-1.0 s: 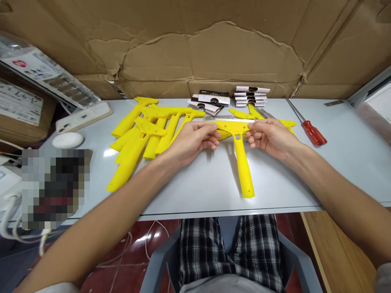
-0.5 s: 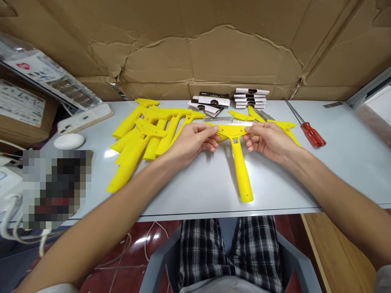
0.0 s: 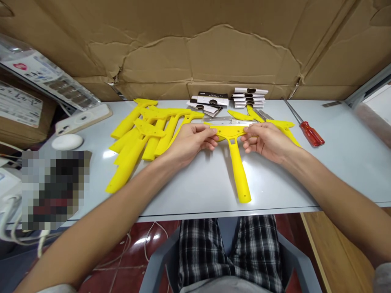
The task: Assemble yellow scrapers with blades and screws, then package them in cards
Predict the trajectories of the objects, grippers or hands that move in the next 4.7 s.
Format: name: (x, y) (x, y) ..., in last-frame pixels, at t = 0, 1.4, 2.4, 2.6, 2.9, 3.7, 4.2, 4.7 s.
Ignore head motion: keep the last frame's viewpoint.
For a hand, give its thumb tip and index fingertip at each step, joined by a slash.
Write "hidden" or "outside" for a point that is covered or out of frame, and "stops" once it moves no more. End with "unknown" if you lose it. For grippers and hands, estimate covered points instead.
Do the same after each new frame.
yellow scraper with blade: (236, 157) (245, 149) (240, 156) (238, 157) stops
left hand: (221, 132)/(218, 136) (234, 142)/(235, 144) (216, 122)/(216, 125) (223, 126)/(220, 129) (227, 132)/(225, 134) (225, 132)/(223, 132) (224, 132)/(220, 124) (223, 133)/(220, 124)
right hand: (242, 131)/(241, 133) (251, 123)/(255, 123) (245, 132)/(248, 131) (244, 133)/(247, 133) stops

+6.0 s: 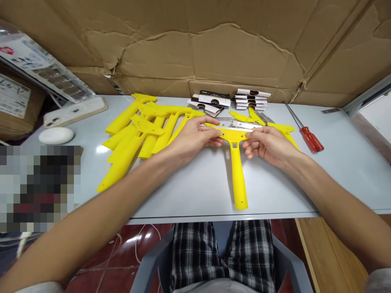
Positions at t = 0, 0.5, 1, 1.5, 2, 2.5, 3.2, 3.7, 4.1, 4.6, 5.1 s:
yellow scraper with blade: (236, 161) (237, 160) (238, 160) (237, 160) (237, 158) (228, 160) (227, 156) (220, 148) (219, 145) (219, 145) (209, 141)
left hand: (223, 133)/(220, 124) (221, 129)/(219, 135) (223, 130)/(219, 142) (221, 130)/(220, 139) (224, 128)/(223, 135) (229, 136)/(226, 144) (239, 145)/(229, 129) (231, 147)/(231, 124) (223, 148)/(230, 127) (223, 148)/(230, 129) (229, 140)/(223, 137)
right hand: (243, 136)/(245, 137) (244, 135)/(248, 137) (243, 135)/(247, 137) (242, 133)/(247, 137) (244, 132)/(246, 136) (242, 138)/(241, 141) (241, 135)/(242, 138) (237, 141)/(246, 142) (235, 145)/(243, 144) (233, 144)/(242, 144) (251, 116)/(250, 127)

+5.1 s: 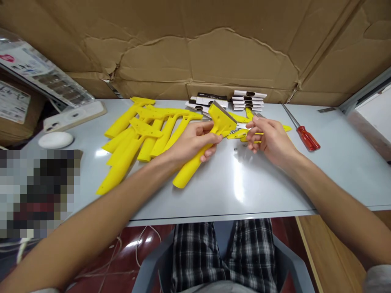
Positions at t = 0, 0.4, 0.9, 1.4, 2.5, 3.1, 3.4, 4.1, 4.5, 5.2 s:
yellow scraper with blade: (206, 142) (206, 147) (208, 150) (210, 151) (209, 151) (211, 154) (211, 154) (211, 153) (209, 153) (207, 152)
red-handled screwdriver: (302, 130) (302, 130) (302, 130) (302, 130) (302, 130) (302, 130) (302, 130) (302, 130) (301, 130) (296, 82)
small metal screw: hidden hidden hidden hidden hidden (236, 138) (236, 137) (233, 135) (231, 133) (226, 129)
left hand: (226, 141)/(221, 138) (224, 140)/(214, 142) (227, 149)/(215, 150) (227, 150)/(218, 150) (226, 145)/(218, 145) (231, 150)/(221, 151) (230, 150)/(221, 151) (228, 146)/(221, 146) (227, 145)/(220, 147) (225, 140)/(215, 143)
right hand: (247, 117)/(247, 128) (243, 136)/(244, 137) (244, 144)/(244, 147) (239, 148)/(241, 151) (244, 145)/(237, 146) (236, 141)/(234, 139) (236, 140)/(235, 138) (287, 110)/(288, 111) (304, 135)/(306, 134) (309, 94)/(312, 92)

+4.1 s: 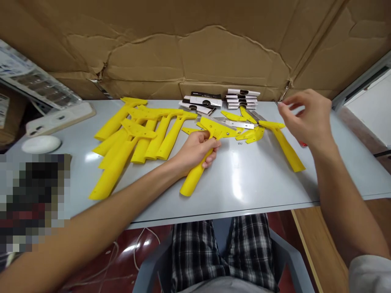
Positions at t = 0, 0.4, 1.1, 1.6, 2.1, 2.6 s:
red-handled screwdriver: (299, 135) (294, 126) (283, 82) (284, 102) (283, 107) (281, 109)
small metal screw: (228, 133) (225, 132) (221, 128) (217, 123) stops
left hand: (223, 144)/(216, 145) (222, 144)/(215, 146) (220, 139)/(210, 142) (217, 137)/(207, 138) stops
right hand: (280, 107)/(281, 108) (297, 131)/(299, 131) (299, 91)/(303, 89) (303, 97)/(309, 94) (304, 100)/(312, 96) (300, 104)/(310, 98)

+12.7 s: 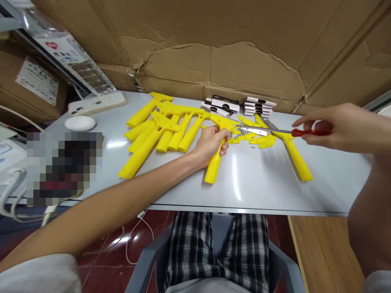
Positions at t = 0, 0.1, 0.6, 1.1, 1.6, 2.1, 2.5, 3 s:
red-handled screwdriver: (290, 132) (290, 131) (291, 129) (285, 130) (283, 130) (281, 129) (279, 132) (285, 131)
left hand: (231, 137)/(226, 136) (232, 137)/(227, 136) (232, 125)/(235, 136) (241, 133)/(233, 132) (237, 134)/(232, 130) (237, 132)/(232, 130) (238, 134)/(232, 132) (239, 135)/(234, 131)

